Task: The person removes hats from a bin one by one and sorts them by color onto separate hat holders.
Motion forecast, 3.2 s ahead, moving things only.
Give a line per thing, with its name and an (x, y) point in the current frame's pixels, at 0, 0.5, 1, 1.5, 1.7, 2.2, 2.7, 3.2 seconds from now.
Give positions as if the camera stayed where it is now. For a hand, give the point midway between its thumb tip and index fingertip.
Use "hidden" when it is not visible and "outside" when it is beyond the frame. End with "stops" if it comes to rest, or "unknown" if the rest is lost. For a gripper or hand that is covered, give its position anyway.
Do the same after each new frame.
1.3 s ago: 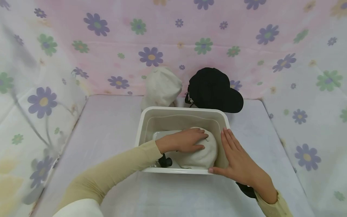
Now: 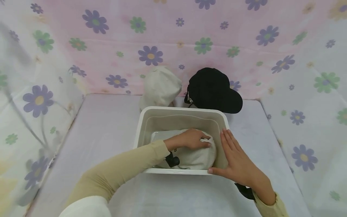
white baseball cap with black lettering: (195, 154) (198, 151) (197, 151) (196, 150) (196, 150) (199, 147) (192, 122) (164, 76)
left hand: (207, 141) (209, 133) (206, 133) (203, 136) (205, 133) (207, 124) (190, 88) (160, 40)

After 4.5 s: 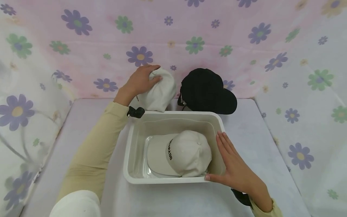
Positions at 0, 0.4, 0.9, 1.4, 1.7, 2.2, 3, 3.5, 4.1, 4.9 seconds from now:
white baseball cap with black lettering: (159, 91) (160, 92) (155, 91) (155, 91) (155, 91) (155, 91) (154, 91) (152, 91) (151, 88) (149, 83)
left hand: (158, 72) (156, 75) (148, 70) (121, 86) (116, 96) (115, 105) (127, 107) (121, 102) (118, 97) (118, 91)

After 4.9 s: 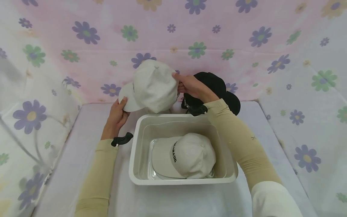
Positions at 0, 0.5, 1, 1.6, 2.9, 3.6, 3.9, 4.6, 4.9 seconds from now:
white baseball cap with black lettering: (153, 87) (156, 88) (156, 94) (155, 94) (157, 97) stops
left hand: (124, 95) (126, 99) (129, 106) (132, 108) (137, 112) (136, 107) (137, 108) (130, 112) (128, 111)
right hand: (170, 78) (166, 80) (164, 90) (166, 92) (167, 99) (167, 99) (166, 99) (170, 97) (173, 95)

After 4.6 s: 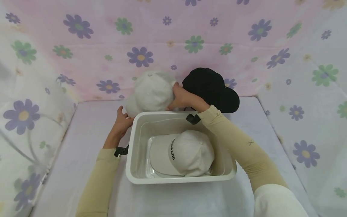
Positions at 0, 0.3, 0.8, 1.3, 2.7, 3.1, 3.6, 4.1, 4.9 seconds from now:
white baseball cap with black lettering: (188, 153) (188, 153) (188, 153) (188, 153) (190, 160) (191, 159) (190, 159) (189, 158) (194, 141)
left hand: (126, 110) (124, 108) (123, 90) (185, 105) (203, 146) (204, 144) (201, 145) (199, 146) (189, 112)
right hand: (167, 94) (170, 91) (201, 124) (213, 146) (210, 154) stops

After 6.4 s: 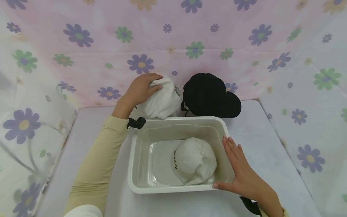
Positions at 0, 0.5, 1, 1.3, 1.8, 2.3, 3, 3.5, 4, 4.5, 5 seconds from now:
white baseball cap with black lettering: (162, 99) (162, 99) (158, 97) (152, 98) (152, 98) (152, 98) (152, 98) (150, 98) (151, 97) (150, 91) (151, 93)
left hand: (159, 82) (157, 81) (143, 78) (125, 83) (120, 105) (118, 116) (125, 116) (126, 117) (119, 112) (121, 107) (124, 108)
right hand: (215, 162) (214, 162) (214, 161) (215, 162) (215, 161) (213, 160) (153, 84) (159, 84) (163, 86) (162, 81) (160, 90)

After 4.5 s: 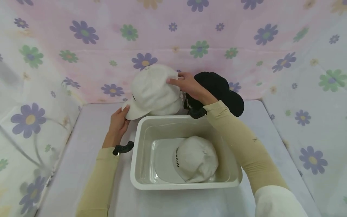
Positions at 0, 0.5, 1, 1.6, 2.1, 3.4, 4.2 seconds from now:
white baseball cap with black lettering: (154, 90) (155, 91) (156, 95) (157, 98) (157, 98) (160, 96) (160, 96)
left hand: (125, 104) (128, 106) (130, 107) (133, 111) (133, 112) (123, 117) (134, 85)
right hand: (166, 80) (164, 88) (167, 92) (168, 100) (169, 101) (174, 94) (221, 148)

